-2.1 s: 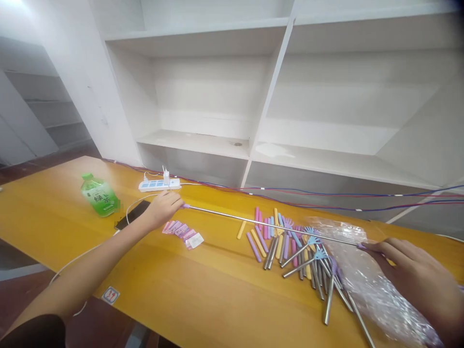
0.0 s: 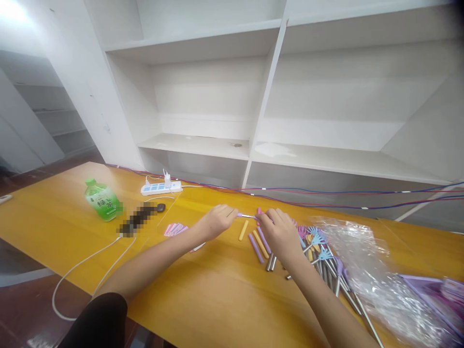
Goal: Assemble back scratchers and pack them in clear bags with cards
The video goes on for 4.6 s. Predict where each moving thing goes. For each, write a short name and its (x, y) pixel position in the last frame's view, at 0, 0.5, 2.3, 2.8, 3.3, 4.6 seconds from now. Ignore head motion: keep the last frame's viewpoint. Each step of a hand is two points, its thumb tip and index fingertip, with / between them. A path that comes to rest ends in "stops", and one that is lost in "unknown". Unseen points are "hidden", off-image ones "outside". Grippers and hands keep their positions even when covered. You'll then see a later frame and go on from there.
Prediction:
purple telescopic back scratcher: (247, 217) (247, 218) (283, 232) (286, 237) (271, 240) (242, 248)
left hand: (235, 218)/(235, 218) (233, 219)/(233, 219) (180, 206)/(183, 206) (180, 212)/(182, 210) (183, 223)/(185, 221) (230, 248)/(232, 247)

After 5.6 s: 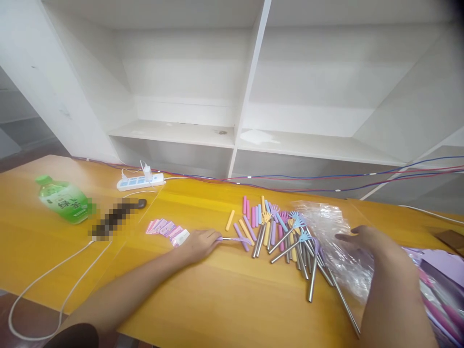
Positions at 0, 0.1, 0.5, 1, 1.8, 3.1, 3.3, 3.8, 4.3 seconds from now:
purple telescopic back scratcher: (228, 239) (228, 238) (228, 238) (224, 226) (223, 228) (234, 240) (234, 241) (234, 244) (223, 233)
clear plastic bag: hidden hidden hidden hidden (215, 202) (203, 214) (204, 215) (216, 223) (207, 214)
left hand: (219, 241)/(219, 239) (219, 241)/(219, 239) (219, 241)/(220, 239) (216, 235)/(225, 229) (227, 251)/(226, 254) (213, 224)/(215, 224) (214, 225)/(218, 227) (221, 234)/(224, 236) (213, 224)/(211, 223)
right hand: (335, 232)/(353, 236) (338, 235)/(348, 237) (373, 230)/(378, 227) unknown

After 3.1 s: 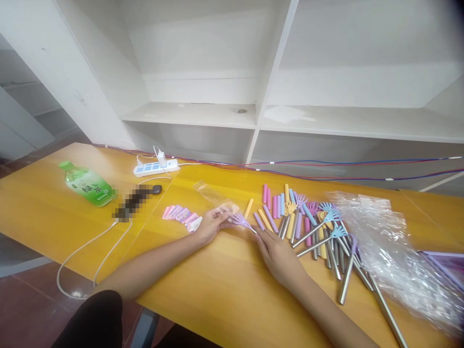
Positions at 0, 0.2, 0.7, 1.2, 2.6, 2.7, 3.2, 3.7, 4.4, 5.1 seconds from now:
purple telescopic back scratcher: (252, 230) (252, 231) (252, 234) (240, 222) (234, 223) (234, 224) (232, 220) (231, 218) (239, 218) (237, 218)
clear plastic bag: (219, 202) (220, 203) (233, 212) (223, 202) (231, 223) (232, 224) (231, 220) (230, 218) (235, 213) (234, 212)
left hand: (230, 213)/(232, 213) (231, 214)/(234, 215) (239, 224)/(242, 226) (230, 213)/(227, 211) (250, 252)/(248, 245) (250, 253)/(247, 246) (247, 248)/(246, 239) (238, 227)/(239, 227) (243, 237)/(247, 233) (248, 251)/(248, 239)
right hand: (258, 236)/(250, 227) (258, 236)/(250, 226) (254, 237)/(254, 219) (257, 242)/(258, 242) (248, 245)/(247, 247) (248, 244)/(247, 246) (249, 262)/(245, 253) (252, 258)/(243, 256) (250, 245)/(248, 243) (247, 243)/(250, 235)

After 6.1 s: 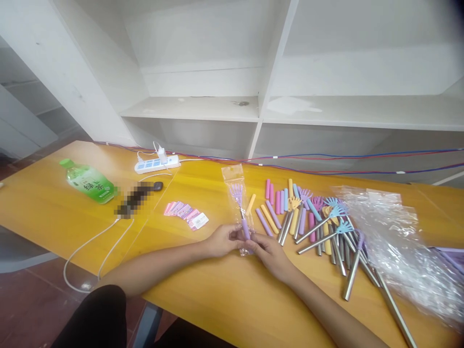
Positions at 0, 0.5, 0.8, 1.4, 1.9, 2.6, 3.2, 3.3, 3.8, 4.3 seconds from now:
purple telescopic back scratcher: (242, 213) (243, 217) (244, 218) (240, 237) (235, 279) (233, 287) (224, 266) (222, 260) (226, 269) (231, 279)
clear plastic bag: (239, 207) (241, 209) (243, 211) (239, 228) (250, 278) (248, 289) (234, 261) (231, 256) (227, 263) (231, 273)
pink and white card: (200, 220) (200, 220) (200, 220) (200, 220) (200, 220) (199, 219) (244, 202) (257, 202) (266, 216) (242, 226)
left hand: (251, 246)/(253, 237) (248, 246)/(254, 235) (247, 245)/(255, 235) (239, 221)/(244, 224) (238, 281)/(246, 280) (238, 294)/(244, 293) (244, 257)/(251, 259) (243, 241)/(248, 250) (240, 225)/(243, 225) (243, 231)/(245, 226)
right hand: (247, 240)/(246, 251) (250, 240)/(254, 255) (252, 240)/(252, 254) (247, 256)/(253, 267) (226, 227)/(220, 218) (211, 221)/(208, 221) (246, 205)/(245, 202) (258, 207)/(257, 201) (266, 220)/(267, 213) (251, 236)/(249, 239)

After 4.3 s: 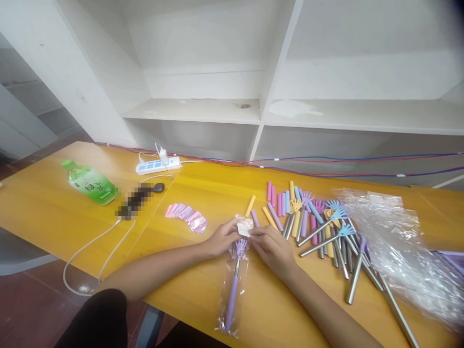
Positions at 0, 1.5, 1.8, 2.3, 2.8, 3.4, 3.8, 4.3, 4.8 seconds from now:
purple telescopic back scratcher: (235, 282) (230, 293) (230, 293) (230, 294) (230, 296) (230, 296) (236, 292) (234, 286) (236, 278)
clear plastic bag: (235, 276) (230, 287) (230, 287) (230, 288) (230, 290) (231, 290) (236, 286) (235, 282) (236, 275)
pink and white card: (245, 228) (242, 232) (241, 233) (241, 235) (239, 238) (241, 238) (248, 233) (246, 228) (244, 223)
left hand: (246, 234)/(248, 228) (241, 220)/(250, 229) (240, 222)/(251, 233) (240, 224)/(248, 232) (240, 223)/(246, 230) (243, 222)/(255, 232) (251, 242)/(257, 237) (248, 233)/(253, 237) (244, 227)/(248, 226)
right hand: (255, 238)/(252, 241) (256, 227)/(257, 229) (253, 231)/(254, 231) (251, 235)/(246, 233) (250, 240)/(241, 230) (250, 231)/(250, 218) (260, 224)/(258, 217) (254, 235)/(246, 229) (253, 235)/(247, 233)

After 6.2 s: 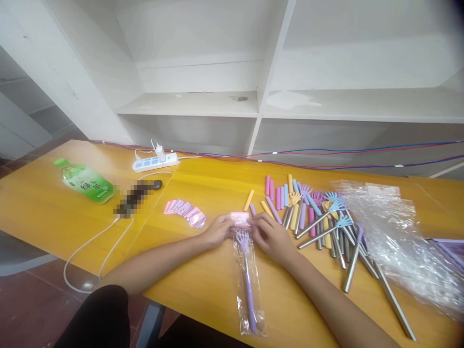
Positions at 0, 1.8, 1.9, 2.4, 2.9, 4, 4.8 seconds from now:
purple telescopic back scratcher: (247, 278) hidden hidden outside stops
clear plastic bag: (247, 274) hidden hidden outside stops
pink and white card: (240, 219) hidden hidden outside stops
yellow-headed metal back scratcher: (290, 215) (290, 215) (290, 215) (288, 219) (299, 211) (257, 216) (289, 212)
yellow handle sleeve: (266, 209) (266, 209) (266, 209) (266, 209) (266, 209) (238, 221) (237, 213)
left hand: (241, 221)/(246, 219) (240, 220)/(240, 231) (240, 222)/(240, 231) (240, 223)/(240, 232) (240, 223)/(241, 232) (242, 224)/(243, 227) (237, 216)/(242, 210)
right hand: (255, 227)/(249, 224) (360, 210)/(366, 220) (340, 202)/(347, 212) (291, 197)/(301, 206) (290, 191)/(293, 201) (243, 205)/(245, 215) (306, 204)/(295, 209)

